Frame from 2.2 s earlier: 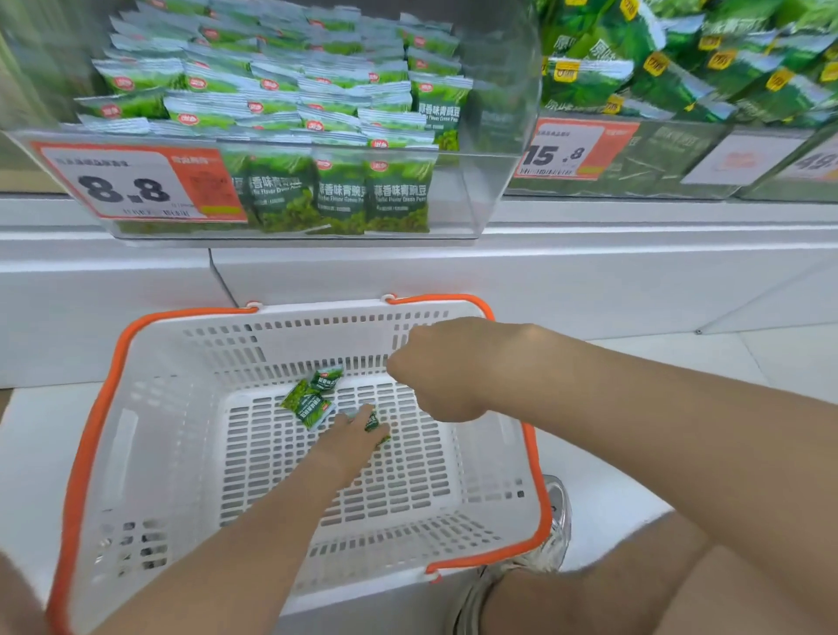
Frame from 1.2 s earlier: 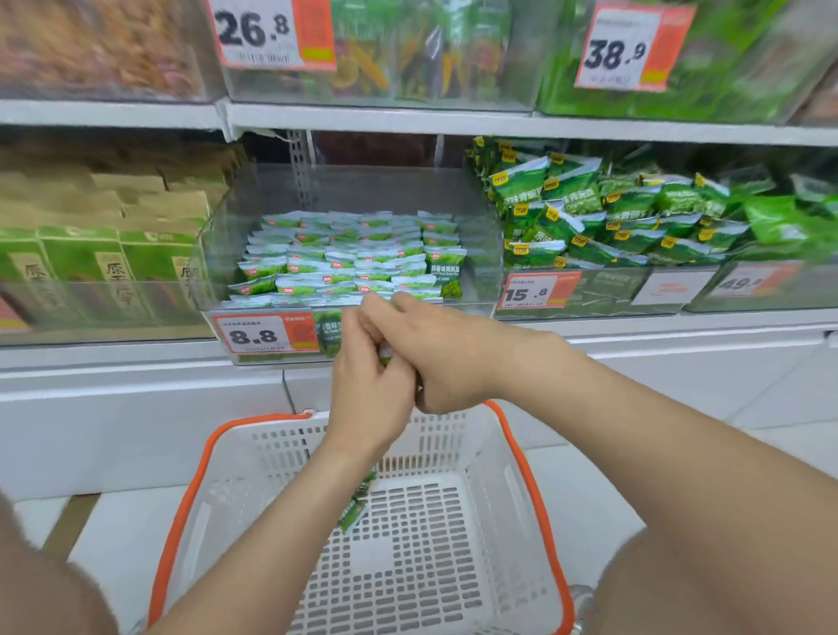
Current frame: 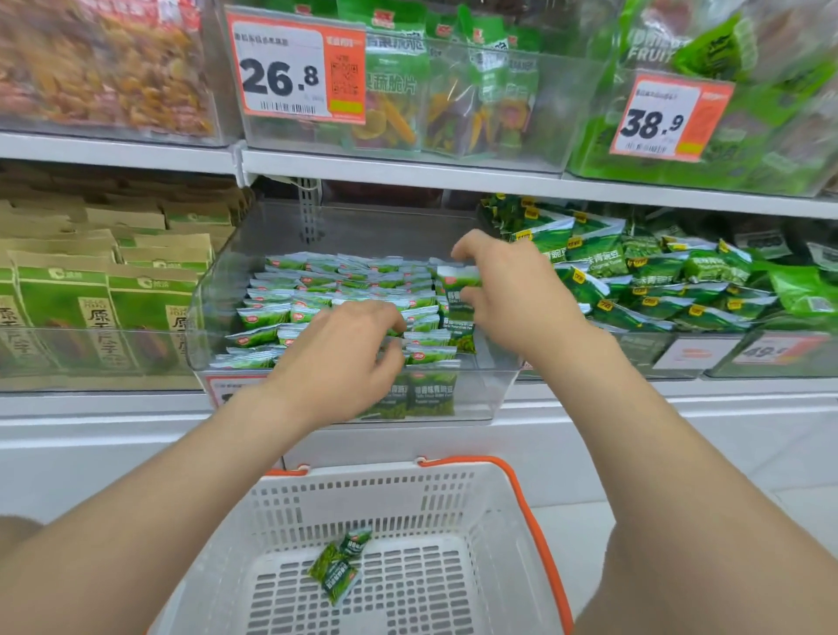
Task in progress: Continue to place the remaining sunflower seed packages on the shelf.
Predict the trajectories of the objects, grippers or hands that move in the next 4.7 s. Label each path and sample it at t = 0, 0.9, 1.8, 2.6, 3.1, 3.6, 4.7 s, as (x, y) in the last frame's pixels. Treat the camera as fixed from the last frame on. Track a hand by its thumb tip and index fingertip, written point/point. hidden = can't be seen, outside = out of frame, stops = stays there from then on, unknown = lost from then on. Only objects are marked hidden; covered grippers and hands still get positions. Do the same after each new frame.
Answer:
small green snack packet: (458, 291) hidden (464, 327) stops
small green snack packet: (354, 543) (354, 543) (354, 543) (366, 541) (423, 523) (456, 397) (500, 299)
left hand: (399, 337)/(401, 330) (397, 347)/(407, 326) (392, 490)/(373, 495) (337, 548)/(350, 532) (410, 498)/(412, 507) (426, 364)/(432, 374) (427, 320)/(429, 309)
right hand: (470, 291)/(463, 258) (468, 309)/(452, 285) (443, 488)/(449, 474) (437, 516)/(430, 522) (467, 485)/(459, 489) (448, 430)/(461, 399) (492, 320)/(503, 296)

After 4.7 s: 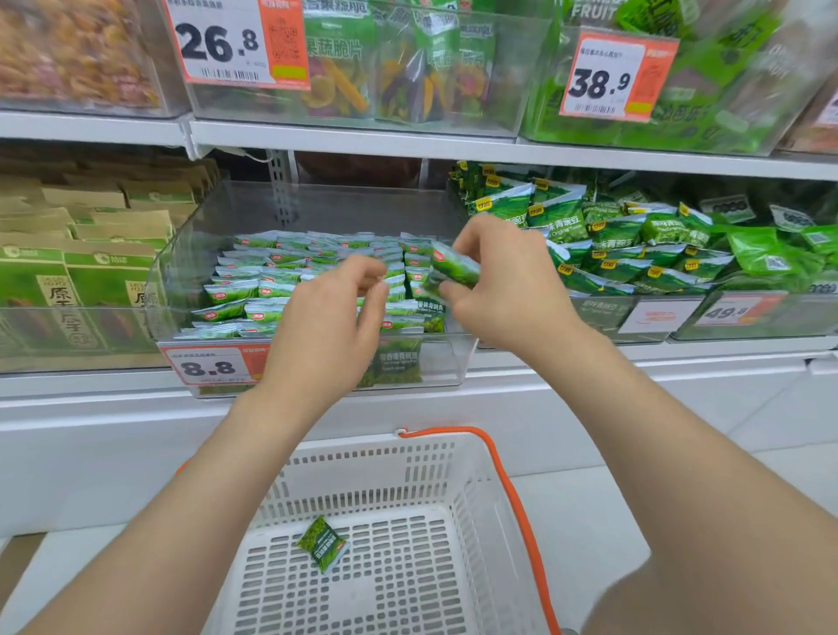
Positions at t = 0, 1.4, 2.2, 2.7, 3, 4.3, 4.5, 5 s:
small green snack packet: (454, 263) (432, 307) (432, 307) (432, 307) (432, 307) hidden hidden hidden
small green snack packet: (321, 542) (321, 542) (328, 541) (354, 537) (400, 452) hidden hidden (416, 301)
left hand: (382, 286)/(386, 276) (369, 342)/(372, 346) (300, 561)/(337, 528) (353, 554)/(350, 537) (415, 476)/(414, 465) (352, 299)/(362, 306) (351, 306)/(371, 307) (200, 294)/(241, 297)
right hand: (448, 285)/(457, 260) (412, 362)/(416, 359) (399, 475)/(392, 485) (397, 466)/(395, 472) (419, 456)/(415, 449) (434, 287)/(426, 277) (436, 292)/(419, 286) (326, 309)/(325, 284)

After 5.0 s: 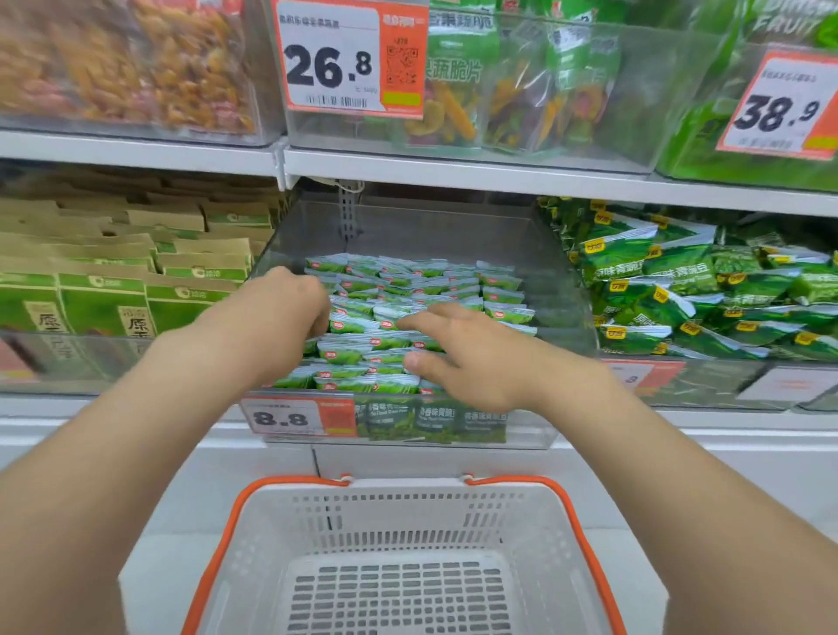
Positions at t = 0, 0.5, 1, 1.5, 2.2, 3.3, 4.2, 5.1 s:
left hand: (272, 331)/(312, 333) (280, 296)/(311, 288) (243, 301)/(264, 295) (225, 317)/(259, 307) (220, 315)/(258, 310) (227, 321)/(262, 315) (264, 393)/(269, 396) (429, 360)/(418, 311)
right hand: (405, 357)/(400, 323) (329, 330)/(338, 326) (282, 318)/(309, 320) (286, 347)/(295, 342) (279, 357)/(289, 353) (283, 374)/(282, 368) (363, 341)/(397, 282) (456, 379)/(469, 336)

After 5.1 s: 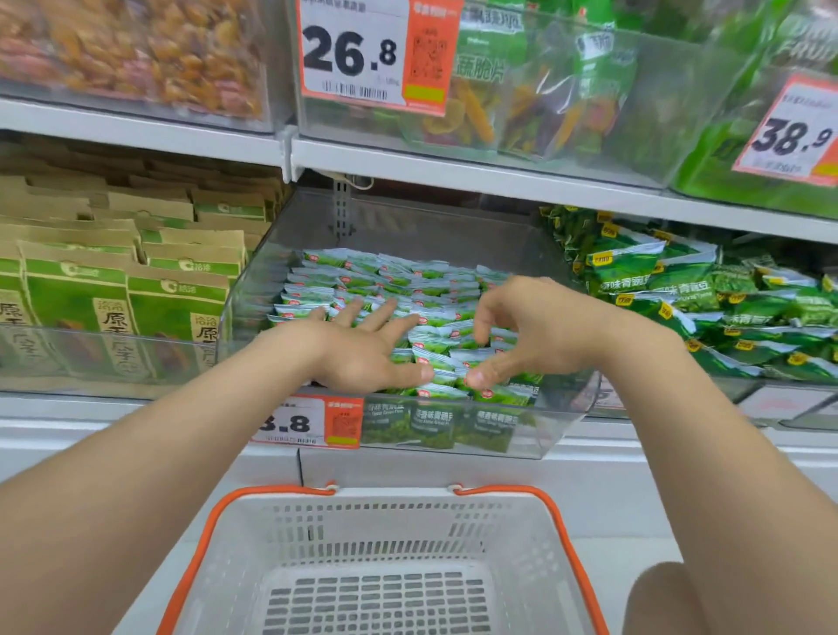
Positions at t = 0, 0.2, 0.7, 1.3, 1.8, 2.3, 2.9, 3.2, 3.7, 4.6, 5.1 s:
left hand: (434, 368)/(420, 316) (433, 368)/(420, 312) (454, 376)/(444, 314) (435, 334)/(430, 298) (397, 317)/(381, 281) (405, 355)/(393, 300) (349, 438)/(351, 401) (366, 422)/(388, 381) (407, 442)/(424, 400) (392, 377)/(388, 370) (402, 426)/(380, 413)
right hand: (465, 389)/(477, 345) (469, 393)/(487, 387) (478, 391)/(482, 347) (509, 334)/(506, 333) (421, 331)/(428, 294) (405, 309)/(407, 284) (458, 407)/(461, 399) (468, 407)/(467, 407) (432, 406)/(453, 404) (433, 415)/(431, 432) (451, 403)/(484, 416)

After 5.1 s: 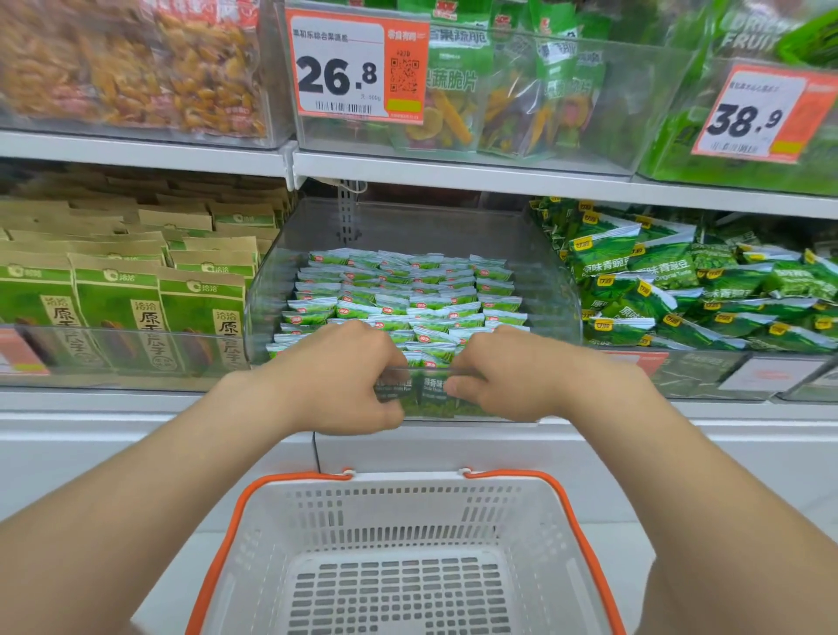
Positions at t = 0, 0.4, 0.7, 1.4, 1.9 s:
clear plastic bin of green packets with 8.8 price tag: (409, 312) (403, 308) (408, 296) (415, 293) (415, 298)
left hand: (400, 402)/(382, 393) (389, 383)/(377, 369) (388, 353)/(373, 345) (388, 355)/(378, 351) (404, 357)/(390, 322)
right hand: (446, 382)/(478, 394) (481, 392)/(478, 355) (484, 354)/(489, 339) (496, 351)/(493, 337) (487, 354)/(486, 346)

